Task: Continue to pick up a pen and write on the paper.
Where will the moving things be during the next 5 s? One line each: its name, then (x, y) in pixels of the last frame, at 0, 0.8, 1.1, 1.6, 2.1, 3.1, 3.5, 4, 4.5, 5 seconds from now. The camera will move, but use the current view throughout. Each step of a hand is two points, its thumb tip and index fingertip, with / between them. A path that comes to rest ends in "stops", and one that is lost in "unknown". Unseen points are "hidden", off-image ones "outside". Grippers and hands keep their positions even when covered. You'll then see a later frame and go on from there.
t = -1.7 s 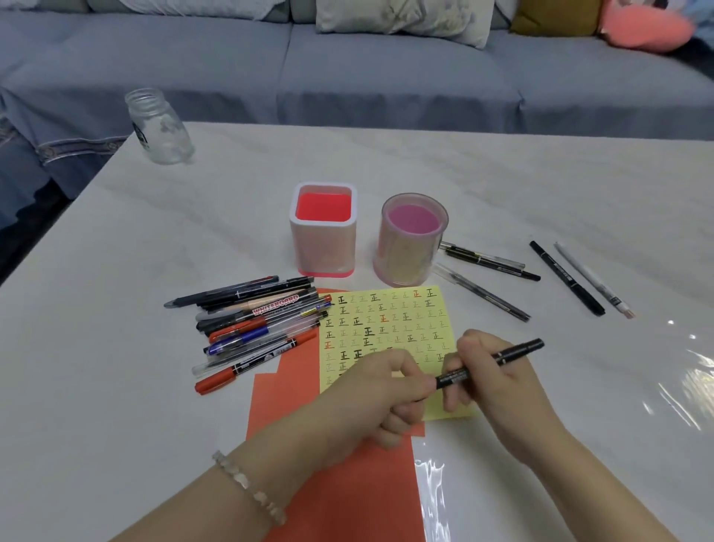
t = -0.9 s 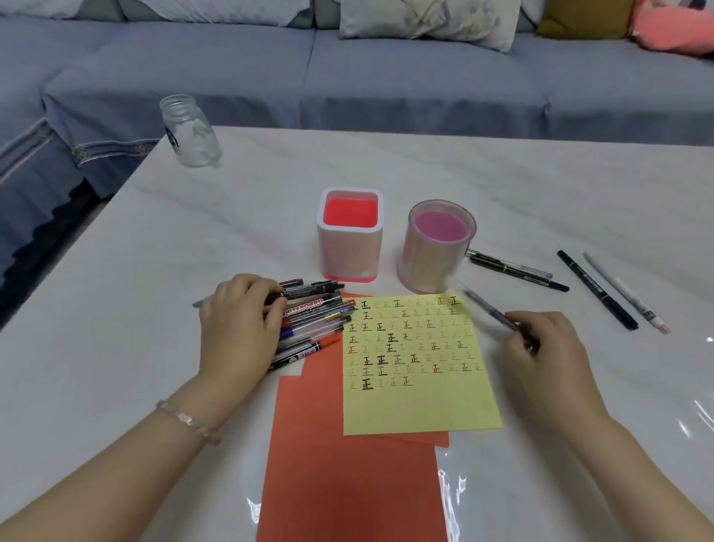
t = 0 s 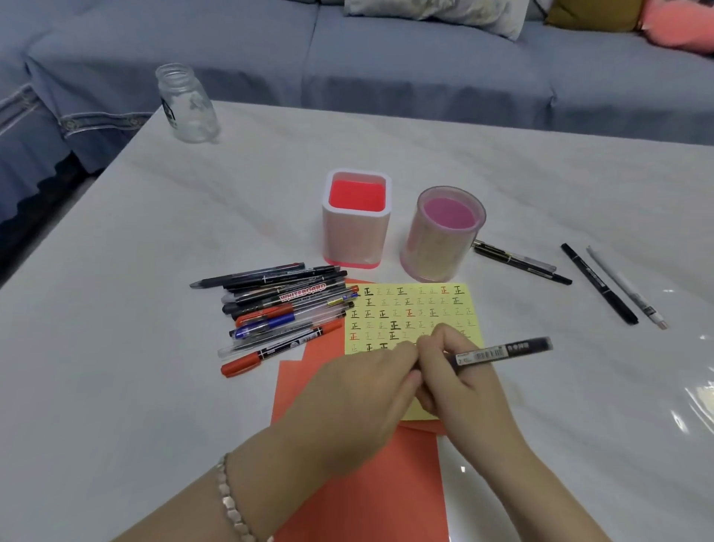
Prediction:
grey gel pen with barcode label: (491, 353) (543, 379) (527, 358) (481, 357) (476, 357) (479, 357) (477, 357) (477, 357) (495, 356) (491, 370)
left hand: (423, 372)/(415, 379) (383, 383)/(376, 348) (426, 396)/(409, 352) (428, 397)/(413, 347) (429, 396)/(412, 345) (428, 397)/(412, 343) (428, 396)/(412, 343) (428, 397)/(412, 345) (411, 376)/(402, 346) (305, 357)/(293, 364)
right hand: (409, 331)/(436, 373) (485, 345)/(476, 361) (473, 319)/(475, 354) (442, 339)/(453, 370) (439, 341)/(447, 369) (443, 347)/(454, 371) (438, 345)/(449, 370) (442, 349)/(452, 374) (453, 331)/(455, 355) (432, 346)/(453, 371)

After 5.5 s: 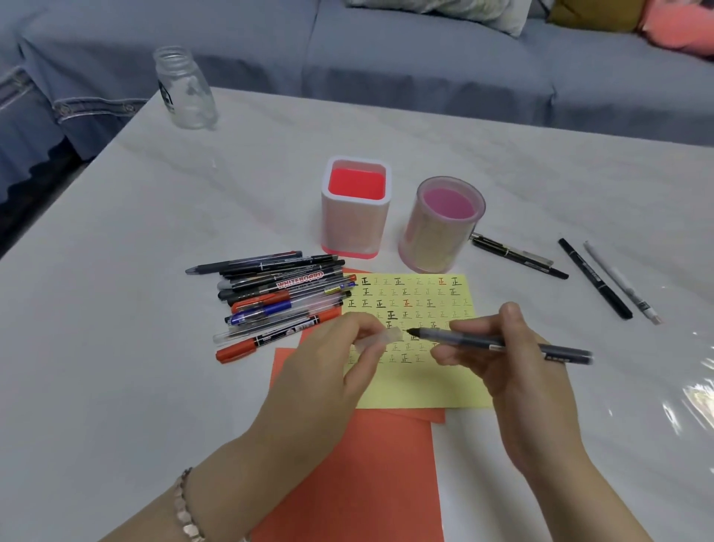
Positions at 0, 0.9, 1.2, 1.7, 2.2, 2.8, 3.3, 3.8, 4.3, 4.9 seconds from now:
grey gel pen with barcode label: (500, 344) (566, 352) (390, 324) (329, 325) (310, 346) (342, 335) (289, 334) (297, 333) stops
black brush pen: (520, 259) (520, 259) (512, 255) (518, 277) (452, 326) (533, 354) (522, 370) (560, 365) (499, 351) (495, 356)
left hand: (401, 341)/(400, 336) (487, 352)/(480, 376) (368, 320)/(374, 318) (302, 335)/(298, 326) (401, 349)/(407, 341) (359, 340)/(351, 304) (337, 340)/(343, 324) (411, 397)/(428, 369) stops
right hand: (509, 286)/(447, 321) (503, 330)/(517, 359) (532, 272)/(523, 252) (535, 286)/(528, 281) (455, 337)/(456, 324) (510, 317)/(501, 350) (491, 334)/(488, 366) (526, 325)/(502, 328) (456, 323)/(470, 360) (449, 328)/(457, 361)

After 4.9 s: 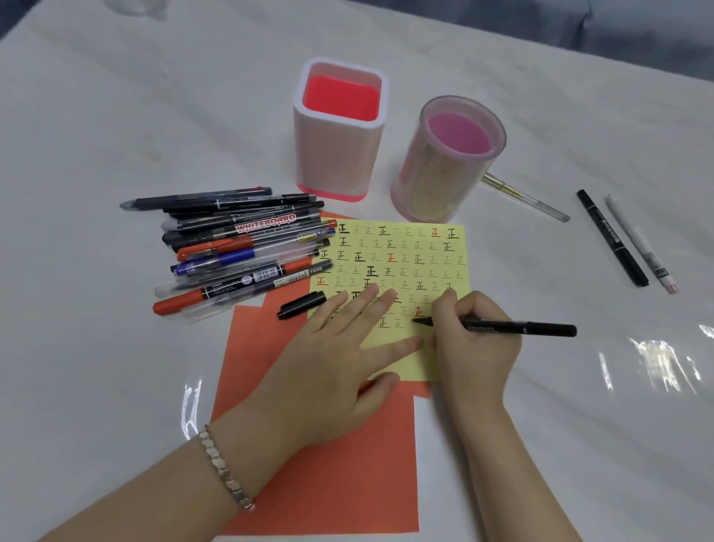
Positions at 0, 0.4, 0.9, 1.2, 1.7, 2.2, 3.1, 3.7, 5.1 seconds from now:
black brush pen: (495, 325) (495, 326) (497, 326) (502, 328) (498, 327) (499, 327) (520, 334) (501, 352) (480, 331)
left hand: (394, 370)/(417, 339) (393, 371)/(415, 340) (393, 372)/(416, 341) (393, 371)/(416, 340) (394, 371)/(417, 340) (394, 371)/(417, 340) (354, 353)/(370, 315) (330, 310)/(347, 310) (432, 309)/(438, 324)
right hand: (445, 290)/(451, 330) (443, 290)/(449, 330) (448, 294)/(454, 334) (450, 300)/(457, 335) (447, 295)/(454, 332) (445, 300)/(458, 333) (462, 294)/(470, 342) (422, 301)/(433, 344) (435, 300)/(437, 339)

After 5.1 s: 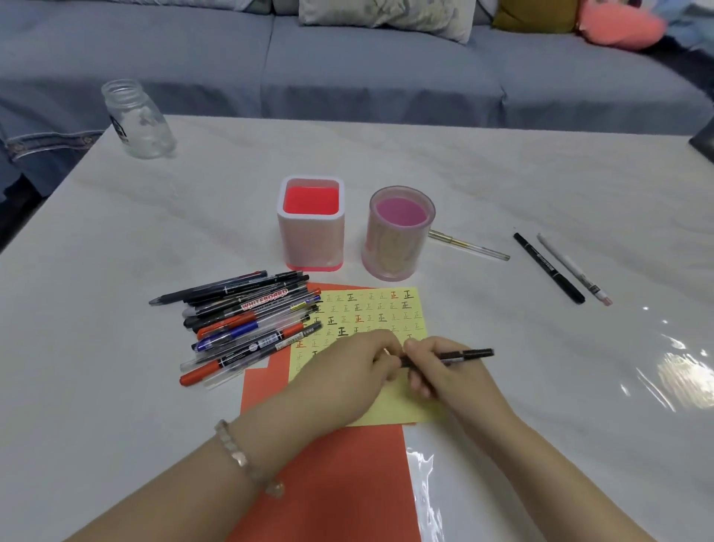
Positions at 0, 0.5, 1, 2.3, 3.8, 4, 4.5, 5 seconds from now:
black brush pen: (441, 359) (292, 317) (262, 328) (244, 337) stops
clear and gold gel pen: (469, 246) (457, 245) (440, 306) (415, 380) (456, 362) (455, 363) (453, 362) (459, 367)
left hand: (399, 346)/(405, 357) (253, 331)/(260, 324) (254, 337)/(248, 320) (275, 382)/(278, 384) (388, 401)/(373, 341) stops
right hand: (401, 339)/(407, 370) (479, 253)/(472, 245) (462, 327)/(439, 314) (373, 426)/(379, 365) (408, 342)/(418, 373) (408, 345)/(418, 372) (407, 346)/(417, 371) (397, 341)/(410, 370)

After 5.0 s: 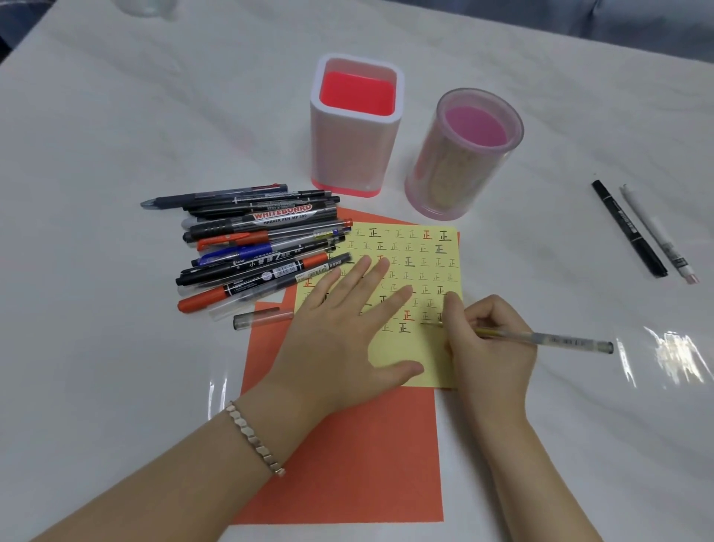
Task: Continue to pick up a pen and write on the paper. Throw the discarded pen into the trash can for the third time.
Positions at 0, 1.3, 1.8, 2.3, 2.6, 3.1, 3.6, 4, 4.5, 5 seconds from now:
clear and gold gel pen: (521, 336) (555, 356) (477, 350) (569, 357) (586, 357) (543, 345) (414, 289) outside outside hidden
left hand: (423, 362)/(408, 287) (379, 327)/(389, 290) (275, 309)/(283, 313) (377, 311)/(397, 296) (383, 308)/(404, 297) (402, 315)/(414, 311) (331, 319)/(296, 356) outside outside outside
right hand: (445, 294)/(458, 330) (481, 324)/(480, 333) (400, 326)/(408, 333) (617, 309)/(469, 307) (629, 304)/(475, 302) (539, 295)/(494, 332) (342, 250)/(370, 322) outside outside outside

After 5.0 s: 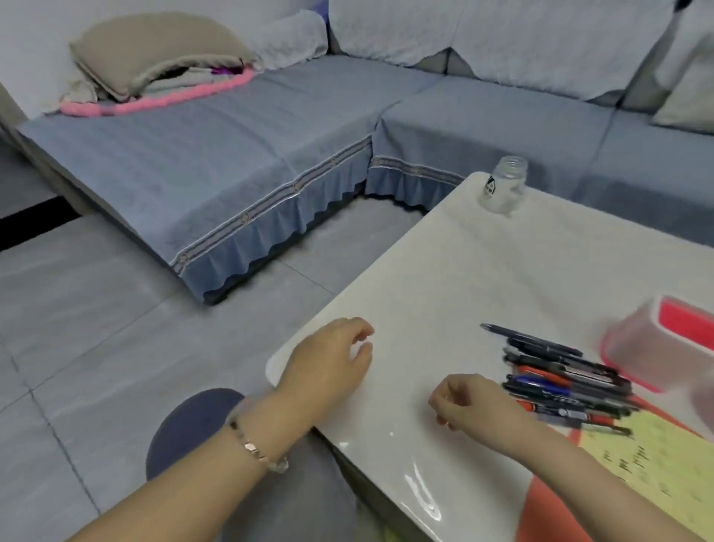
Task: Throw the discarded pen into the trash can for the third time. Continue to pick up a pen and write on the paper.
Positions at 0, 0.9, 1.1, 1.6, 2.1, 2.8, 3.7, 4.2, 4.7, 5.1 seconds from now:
left hand: (373, 335)/(378, 321) (681, 530)/(650, 483) (682, 529)/(651, 482) (682, 529)/(656, 482) outside (573, 460)/(584, 461) outside/(696, 512) outside/(701, 509) stops
right hand: (435, 400)/(436, 416) outside outside outside outside outside outside outside outside outside

